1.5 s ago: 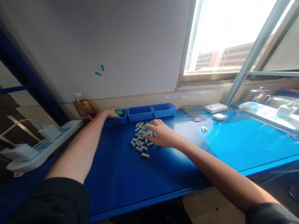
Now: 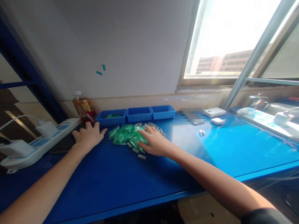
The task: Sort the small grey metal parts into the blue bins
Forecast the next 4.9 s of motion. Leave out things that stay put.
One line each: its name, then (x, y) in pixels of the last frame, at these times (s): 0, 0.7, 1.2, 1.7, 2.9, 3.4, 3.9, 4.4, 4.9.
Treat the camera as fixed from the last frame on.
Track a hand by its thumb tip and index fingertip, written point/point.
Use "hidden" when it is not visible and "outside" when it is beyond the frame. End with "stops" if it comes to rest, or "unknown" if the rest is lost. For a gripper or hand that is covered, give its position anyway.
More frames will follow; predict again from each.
bunch of green plastic bags: (126, 135) (126, 135) (126, 135) (124, 136) (139, 133) (131, 133) (131, 133) (131, 133) (135, 131)

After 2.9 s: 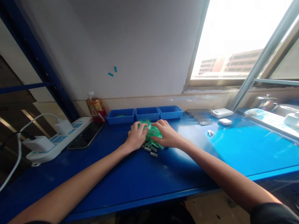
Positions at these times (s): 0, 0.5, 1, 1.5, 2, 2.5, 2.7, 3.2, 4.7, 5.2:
bunch of green plastic bags: (149, 131) (142, 131) (142, 131) (142, 131) (146, 130) (145, 131) (143, 133) (149, 137) (146, 138) (146, 138)
left hand: (146, 129)/(147, 127) (133, 113)/(129, 112) (134, 117)/(131, 114) (141, 113)/(143, 111) (147, 129)/(144, 122) (143, 131)/(141, 123) (138, 128)/(136, 122) (143, 130)/(140, 128) (145, 126)/(139, 125) (143, 125)/(139, 125)
right hand: (152, 138)/(151, 127) (149, 140)/(148, 131) (150, 141)/(148, 132) (150, 141)/(148, 132) (150, 142)/(148, 133) (151, 142)/(149, 133) (152, 143)/(150, 132) (151, 137)/(149, 128) (149, 132)/(150, 127) (153, 127)/(156, 128)

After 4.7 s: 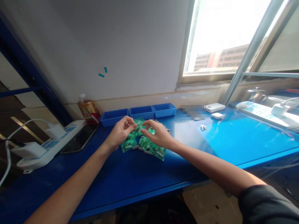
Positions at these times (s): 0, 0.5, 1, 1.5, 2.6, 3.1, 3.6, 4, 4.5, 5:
small green plastic bag: (137, 126) (139, 126) (141, 127) (101, 111) hidden hidden hidden hidden hidden hidden
left hand: (137, 125)/(132, 125) (135, 124)/(132, 125) (140, 130)/(141, 123) (102, 113)/(102, 110) unknown
right hand: (142, 131)/(143, 126) (145, 125)/(148, 126) (145, 134)/(143, 133) (143, 133)/(142, 133) (150, 134)/(148, 128) (153, 139)/(151, 134) (152, 138)/(149, 131) (147, 130)/(139, 131) (153, 133)/(151, 125) (151, 124)/(148, 124)

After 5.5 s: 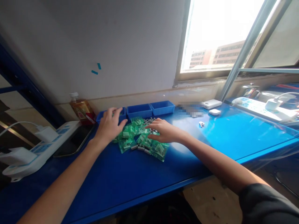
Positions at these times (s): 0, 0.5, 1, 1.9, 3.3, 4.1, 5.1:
left hand: (126, 119)/(124, 108) (143, 131)/(143, 126) (123, 125)/(120, 116) (137, 121)/(137, 118) (132, 124)/(132, 118) (144, 123)/(145, 125) (135, 130)/(136, 131)
right hand: (148, 137)/(145, 129) (148, 133)/(142, 125) (152, 134)/(149, 128) (144, 133)/(141, 134) (148, 134)/(148, 132) (152, 126)/(146, 125) (146, 127)/(145, 136)

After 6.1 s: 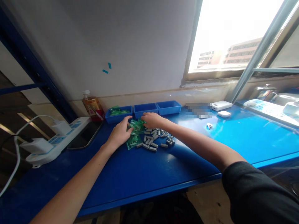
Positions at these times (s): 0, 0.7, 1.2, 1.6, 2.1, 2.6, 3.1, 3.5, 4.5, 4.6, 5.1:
small green plastic bag: hidden (123, 134) (124, 133) (120, 109) hidden hidden hidden hidden hidden hidden hidden
small green plastic bag: (134, 141) (134, 141) (134, 141) (134, 141) (134, 141) (133, 132) hidden hidden hidden hidden hidden
left hand: (133, 128)/(132, 118) (123, 117)/(122, 118) (126, 135)/(122, 130) (123, 119)/(118, 113) (136, 135)/(135, 131) (132, 137)/(128, 133) (135, 125)/(135, 119) (139, 133)/(139, 129) unknown
right hand: (145, 125)/(143, 122) (123, 104)/(127, 113) (124, 110)/(122, 107) (124, 109)/(123, 106) (137, 119)/(137, 115) (143, 135)/(141, 132) (156, 123)/(155, 121) (158, 126)/(156, 125) (155, 129)/(154, 127) stops

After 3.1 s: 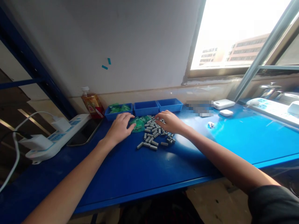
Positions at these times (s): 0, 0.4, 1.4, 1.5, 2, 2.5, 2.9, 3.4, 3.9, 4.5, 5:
small green plastic bag: hidden hidden hidden hidden hidden (145, 119) (140, 120) (133, 80) hidden hidden hidden
small green plastic bag: hidden hidden hidden hidden (138, 128) (138, 128) (137, 128) (132, 128) (122, 117) hidden hidden
left hand: (134, 124)/(134, 117) (138, 131)/(138, 127) unknown
right hand: (156, 122)/(154, 120) (158, 124)/(156, 123) (155, 127)/(154, 125) (155, 127)/(154, 125) (154, 128)/(153, 126) (150, 120)/(150, 118) (146, 122)/(144, 116) (139, 87)/(133, 82) (119, 110)/(120, 112) (140, 110)/(139, 107) (205, 124)/(204, 125)

